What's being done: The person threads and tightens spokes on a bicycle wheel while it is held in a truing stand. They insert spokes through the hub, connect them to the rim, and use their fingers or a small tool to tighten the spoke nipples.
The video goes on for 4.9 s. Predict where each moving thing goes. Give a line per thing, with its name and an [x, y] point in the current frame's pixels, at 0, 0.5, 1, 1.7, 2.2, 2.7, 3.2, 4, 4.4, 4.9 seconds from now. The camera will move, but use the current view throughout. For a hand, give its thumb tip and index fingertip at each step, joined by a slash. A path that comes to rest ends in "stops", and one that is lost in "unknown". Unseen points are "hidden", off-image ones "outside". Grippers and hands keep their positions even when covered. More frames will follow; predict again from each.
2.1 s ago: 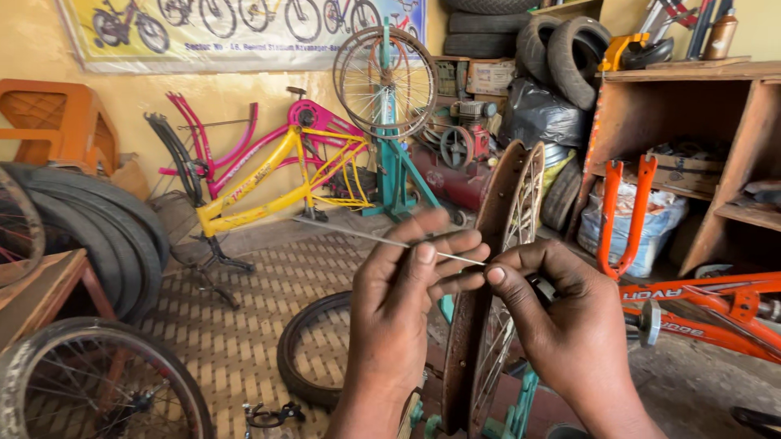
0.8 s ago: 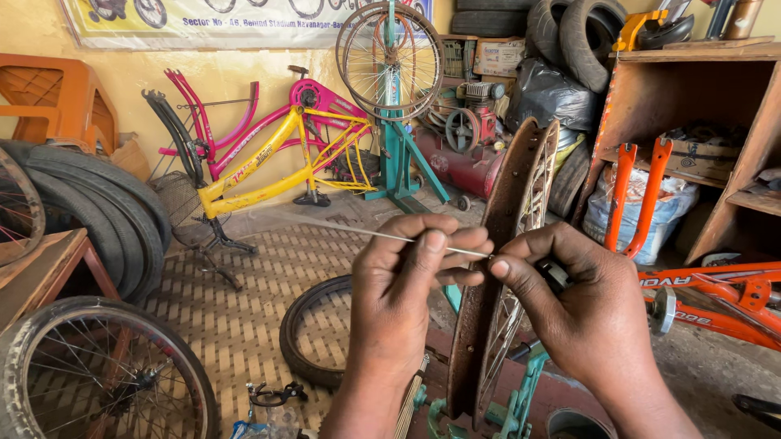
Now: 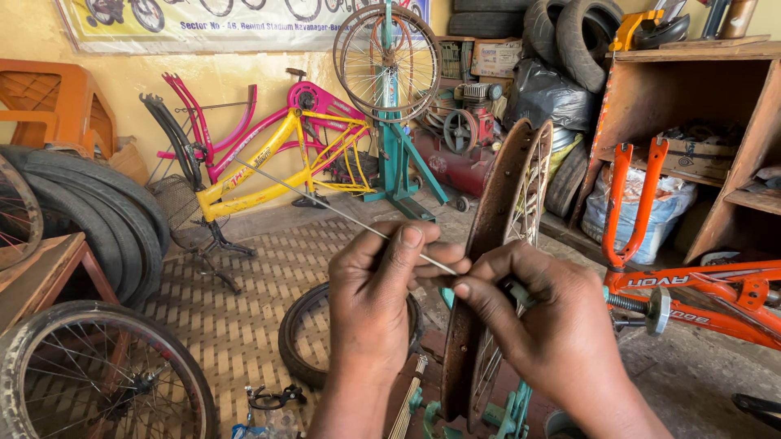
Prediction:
rusty spoked bicycle wheel: [495, 262] [495, 262] [547, 272] [525, 267] [530, 265] [540, 267] [494, 266] [486, 268] [483, 269] [490, 267]
thin steel spoke: [348, 217] [609, 216] [724, 189] [594, 244] [599, 232] [599, 232] [551, 250] [548, 242] [545, 239] [540, 233]
left hand: [409, 233]/[430, 235] [532, 258]/[524, 240] [558, 223]/[525, 123] [480, 297]/[460, 290] [486, 292]/[465, 293] [493, 292]/[475, 289] [422, 241]/[431, 253] [421, 271]/[419, 265] [416, 280]/[415, 267] [352, 274]/[364, 264]
right hand: [464, 288]/[483, 282] [601, 221]/[591, 196] [770, 185]/[761, 186] [631, 242]/[627, 241] [628, 225]/[622, 222] [624, 230]/[620, 222] [582, 256]/[578, 248] [582, 250]/[577, 237] [577, 245]/[573, 237] [581, 235]/[578, 233]

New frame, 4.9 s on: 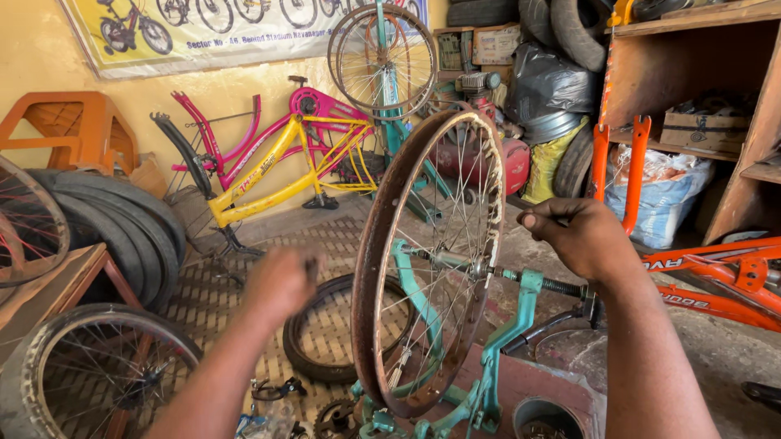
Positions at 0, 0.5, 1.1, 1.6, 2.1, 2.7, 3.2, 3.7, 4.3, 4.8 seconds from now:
rusty spoked bicycle wheel: [428, 262] [428, 262] [428, 259] [434, 260] [433, 264] [431, 261] [433, 254] [425, 254] [442, 256] [452, 246]
thin steel spoke: [491, 224] [486, 233] [419, 263] [431, 249] [425, 245] [440, 204] [458, 185] [459, 182] hidden hidden
left hand: [310, 272]/[322, 262] [356, 331]/[381, 303] [388, 242]/[394, 264] [415, 270]/[401, 225] [420, 236]/[419, 230] [438, 206]/[442, 213] [407, 210]/[416, 185] [398, 239]/[418, 187] [433, 196]/[438, 176] [449, 195]/[452, 179]
right hand: [527, 223]/[529, 222] [524, 228]/[522, 225] [451, 280]/[453, 267] [456, 268]/[462, 254] [453, 252]/[464, 246] [462, 223]/[473, 225] [467, 216]/[479, 226] [463, 215]/[474, 229] [511, 182]/[510, 178] [436, 157]/[431, 147]

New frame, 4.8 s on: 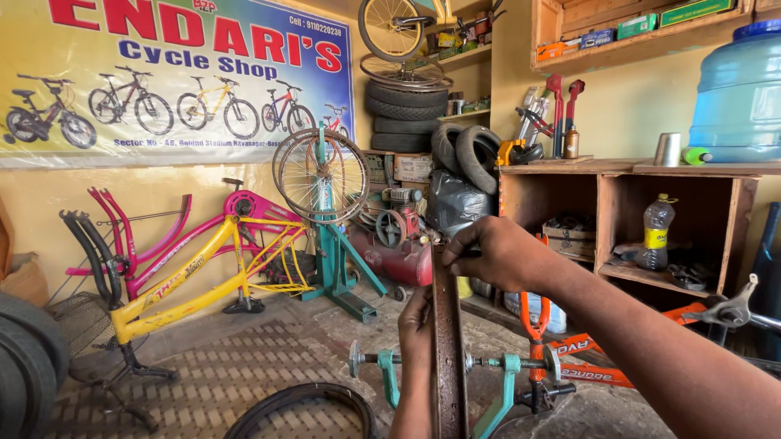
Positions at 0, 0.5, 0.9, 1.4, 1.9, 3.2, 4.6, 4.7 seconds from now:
rusty spoked bicycle wheel: [448, 348] [451, 349] [454, 354] [457, 360] [458, 365] stops
left hand: [443, 300]/[444, 286] [445, 298]/[445, 284] [446, 299]/[447, 287] [447, 299]/[448, 287] [448, 301]/[448, 288] [426, 289]/[427, 288] [437, 296]/[463, 310] [438, 294]/[463, 312]
right hand: [454, 271]/[447, 262] [448, 279]/[447, 275] [449, 282]/[461, 269] [452, 288]/[453, 280] [453, 287]/[452, 277] [447, 283]/[444, 268] [449, 295]/[443, 282] [448, 291]/[443, 277]

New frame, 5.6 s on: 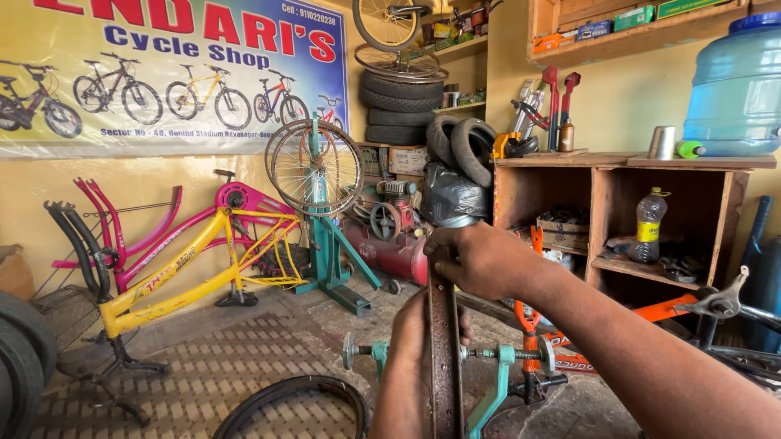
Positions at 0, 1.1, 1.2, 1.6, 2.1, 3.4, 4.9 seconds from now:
rusty spoked bicycle wheel: [444, 348] [447, 349] [447, 350] [444, 364] [434, 373] [442, 371] [482, 369]
round metal spoke wrench: hidden hidden hidden hidden hidden [521, 305] [458, 309]
left hand: [430, 284]/[454, 298] [430, 287]/[457, 294] [433, 287]/[456, 299] [425, 292]/[454, 307] [417, 308]/[442, 319] [429, 309]/[448, 317] [490, 341]/[459, 276]
right hand: [438, 268]/[429, 252] [531, 195]/[518, 182] [614, 133]/[640, 81] [519, 246]/[499, 245] [535, 320]/[538, 293] [528, 301]/[517, 300] [478, 306]/[461, 299]

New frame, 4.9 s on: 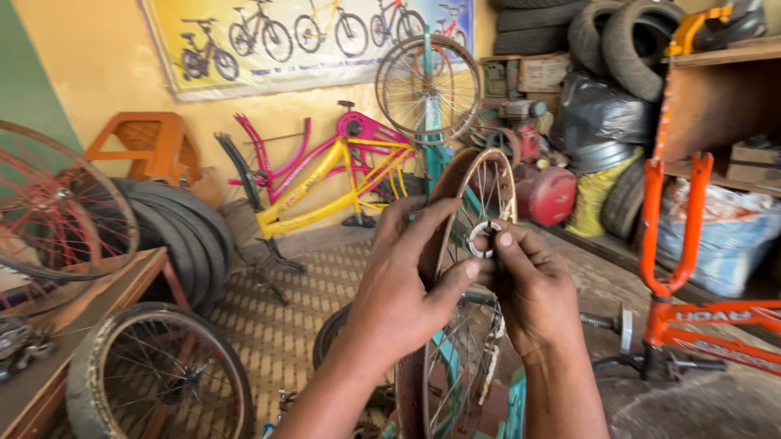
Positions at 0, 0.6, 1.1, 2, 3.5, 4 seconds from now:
rusty spoked bicycle wheel: [454, 299] [492, 301] [489, 300] [467, 291] [463, 297] [448, 301]
round metal spoke wrench: [483, 239] [499, 225] [502, 222] [454, 232] [457, 246] hidden
left hand: [474, 271]/[447, 195] [492, 237]/[476, 223] [506, 257]/[504, 229] [452, 251]/[425, 200] [425, 239]/[423, 217] [420, 241]/[419, 219]
right hand: [507, 238]/[491, 228] [515, 239]/[520, 206] [518, 242]/[507, 222] [458, 232]/[450, 225] [431, 254]/[429, 238] [445, 258]/[462, 205]

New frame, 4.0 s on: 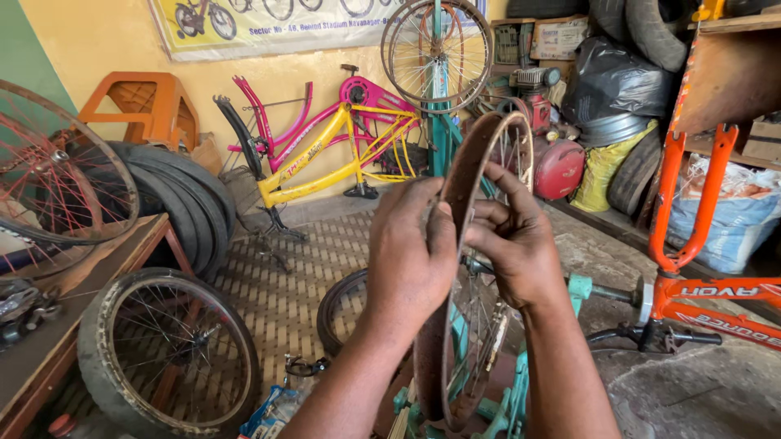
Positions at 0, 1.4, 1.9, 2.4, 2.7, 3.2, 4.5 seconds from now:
rusty spoked bicycle wheel: [470, 271] [469, 271] [464, 274] [475, 270] [479, 270] [492, 270] [486, 261]
round metal spoke wrench: hidden [488, 243] [498, 237] [525, 227] [492, 240] [484, 228] [480, 209]
left hand: [441, 208]/[441, 185] [429, 211]/[451, 206] [432, 307]/[459, 269] [455, 228]/[467, 201] [449, 212]/[472, 211] [464, 194]/[482, 198] [470, 174]/[482, 195]
right hand: [464, 227]/[484, 172] [490, 259]/[497, 248] [497, 260]/[504, 250] [524, 248]/[530, 239] [496, 262]/[500, 246] [485, 252]/[493, 234] [468, 236]/[480, 223]

